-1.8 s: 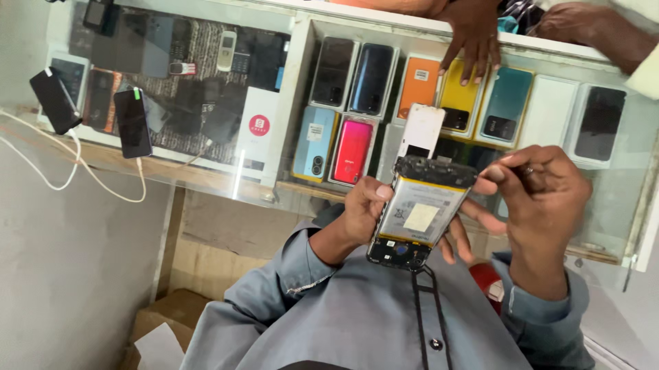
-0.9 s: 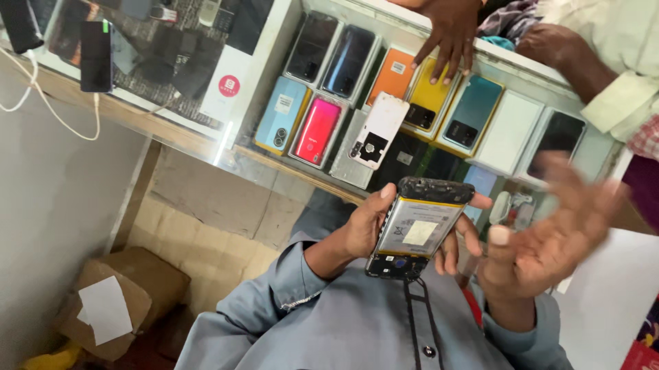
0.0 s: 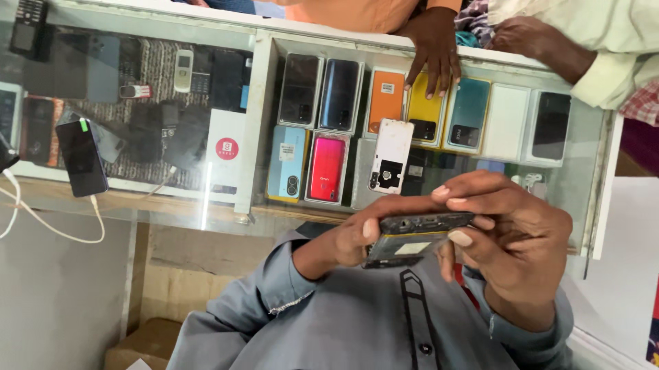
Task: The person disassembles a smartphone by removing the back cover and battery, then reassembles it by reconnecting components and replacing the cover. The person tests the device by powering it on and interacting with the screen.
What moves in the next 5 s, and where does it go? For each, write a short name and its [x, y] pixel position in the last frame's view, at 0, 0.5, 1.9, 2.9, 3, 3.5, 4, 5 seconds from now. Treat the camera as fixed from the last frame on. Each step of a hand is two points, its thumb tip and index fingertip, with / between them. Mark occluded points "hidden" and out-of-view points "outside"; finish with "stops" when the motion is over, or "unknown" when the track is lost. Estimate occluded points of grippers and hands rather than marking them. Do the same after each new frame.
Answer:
left hand: [365, 222]/[458, 217] [370, 165]/[458, 204] [385, 161]/[466, 196] [387, 158]/[470, 198] [386, 160]/[470, 201] [388, 183]/[460, 211] [391, 183]/[458, 212] [397, 165]/[453, 209]
right hand: [458, 225]/[455, 205] [467, 192]/[450, 176] [487, 174]/[456, 174] [503, 186]/[470, 176] [489, 188]/[466, 178] [455, 196]/[457, 182] [458, 195]/[458, 183] [441, 177]/[443, 173]

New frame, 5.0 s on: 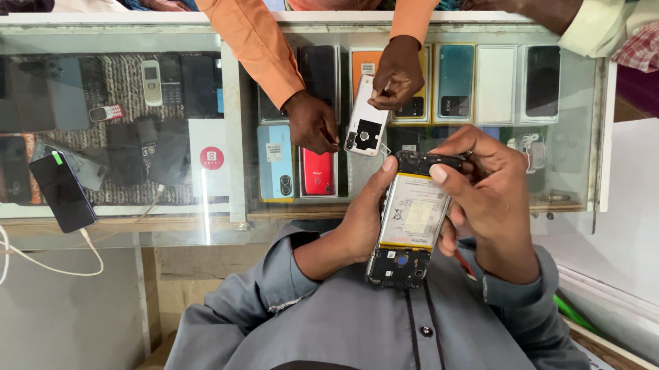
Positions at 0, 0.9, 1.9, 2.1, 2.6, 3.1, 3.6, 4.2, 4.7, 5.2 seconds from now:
opened black smartphone with exposed battery: [414, 219] [407, 208] [395, 172] [394, 170] [396, 165] [394, 166] [395, 173] [413, 223] [408, 222] [372, 161]
left hand: [388, 157]/[451, 194] [383, 143]/[439, 183] [378, 122]/[419, 149] [378, 119]/[420, 143] [382, 118]/[417, 142] [382, 118]/[417, 141] [383, 121]/[422, 149] [393, 147]/[471, 192] [373, 139]/[465, 175] [296, 116]/[384, 90]
right hand: [434, 164]/[436, 159] [419, 150]/[419, 153] [400, 124]/[394, 124] [402, 122]/[395, 122] [403, 121]/[398, 120] [403, 119]/[397, 119] [402, 125]/[398, 126] [487, 203]/[570, 158] [498, 188]/[512, 154] [459, 209]/[418, 202]

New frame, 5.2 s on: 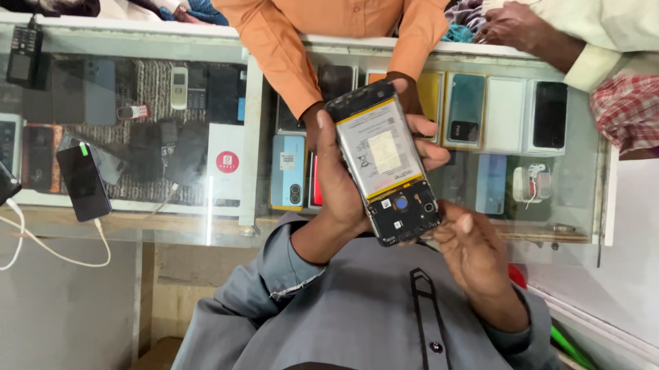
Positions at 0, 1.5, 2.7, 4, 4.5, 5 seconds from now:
opened black smartphone with exposed battery: [383, 162] [428, 211] [438, 193] [354, 193] [330, 183] [347, 165]
left hand: [314, 112]/[399, 94] [417, 237]/[453, 186] [427, 248]/[435, 156] [351, 215]/[365, 170] [338, 188]/[343, 161] [350, 175]/[346, 138]
right hand: [465, 216]/[424, 208] [493, 169]/[466, 164] [448, 212]/[468, 134] [411, 173]/[414, 162] [398, 142]/[401, 138] [368, 113]/[371, 112]

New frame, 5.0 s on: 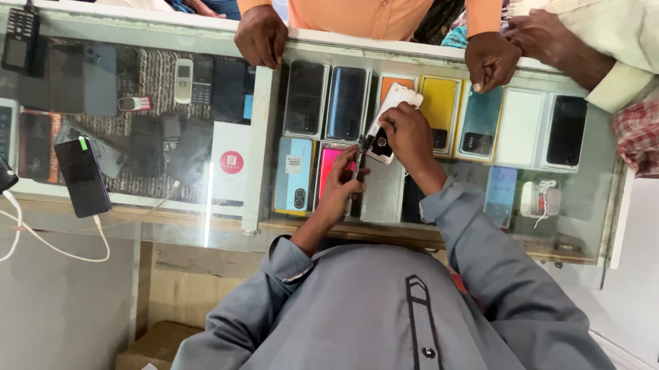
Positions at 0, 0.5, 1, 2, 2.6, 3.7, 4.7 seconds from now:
opened black smartphone with exposed battery: [356, 175] [347, 174] [347, 177] [335, 184] [340, 203] [348, 192] [359, 190]
white phone back cover: [392, 121] [392, 121] [392, 121] [402, 159] [427, 207] [406, 219] [404, 229]
left hand: [359, 186]/[357, 147] [353, 182]/[354, 146] [355, 180]/[354, 152] [335, 182]/[356, 157] [350, 202]/[360, 176] [353, 203]/[374, 170] [363, 207]/[383, 175]
right hand: [381, 123]/[385, 122] [430, 134]/[433, 131] [433, 102]/[438, 94] [446, 158]/[447, 159] [487, 215]/[490, 220] [451, 231]/[458, 220] [398, 213]/[400, 205]

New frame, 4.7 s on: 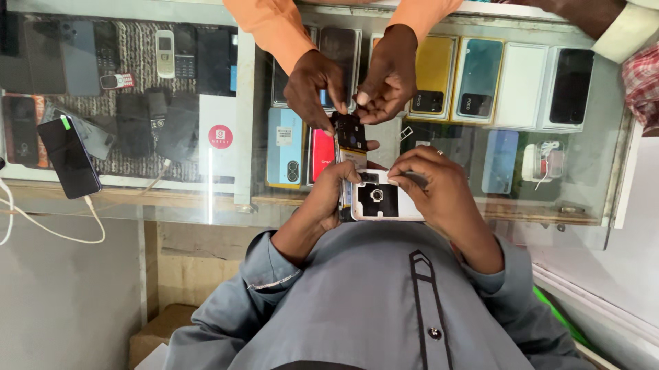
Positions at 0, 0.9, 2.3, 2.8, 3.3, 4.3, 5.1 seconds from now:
opened black smartphone with exposed battery: [350, 159] [364, 153] [394, 55] stops
white phone back cover: [397, 196] [409, 190] [423, 178] [415, 178] [445, 205] [444, 229] [432, 220]
left hand: [355, 176]/[375, 143] [364, 168]/[386, 135] [331, 77]/[402, 79] [391, 155]/[388, 134] [407, 191]/[423, 142] [406, 216]/[419, 152] [396, 210]/[410, 148]
right hand: [391, 180]/[393, 172] [432, 175]/[434, 170] [447, 179]/[451, 177] [443, 176]/[446, 175] [523, 192]/[524, 194] [532, 229]/[590, 223] [504, 171]/[528, 153]

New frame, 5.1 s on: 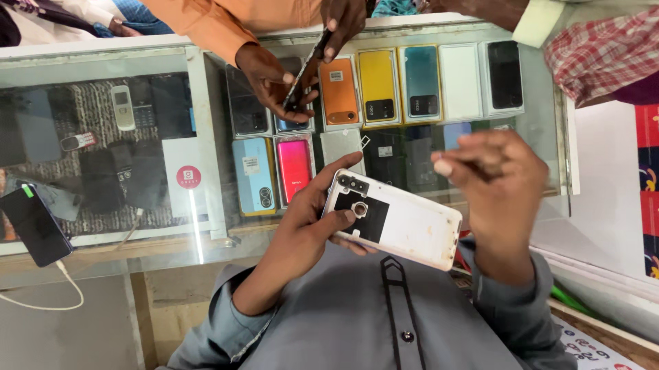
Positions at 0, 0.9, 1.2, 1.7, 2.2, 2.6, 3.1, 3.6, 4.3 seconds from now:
white phone back cover: [391, 219] [365, 191] [370, 194] [371, 199] [376, 205] [377, 205] [379, 210] [380, 209] [369, 196]
left hand: [354, 216]/[358, 156] [333, 190]/[333, 147] [338, 191]/[337, 146] [350, 199]/[352, 152] [349, 202]/[357, 155] [349, 202]/[357, 154] [354, 203]/[363, 157] [349, 202]/[361, 160] [341, 194]/[343, 155]
right hand: [447, 162]/[463, 142] [400, 119]/[406, 111] [426, 127]/[428, 123] [367, 237]/[361, 180] [385, 199]/[375, 185] [400, 182]/[398, 177] [390, 198]/[386, 188] [419, 161]/[424, 161] [402, 170]/[389, 175]

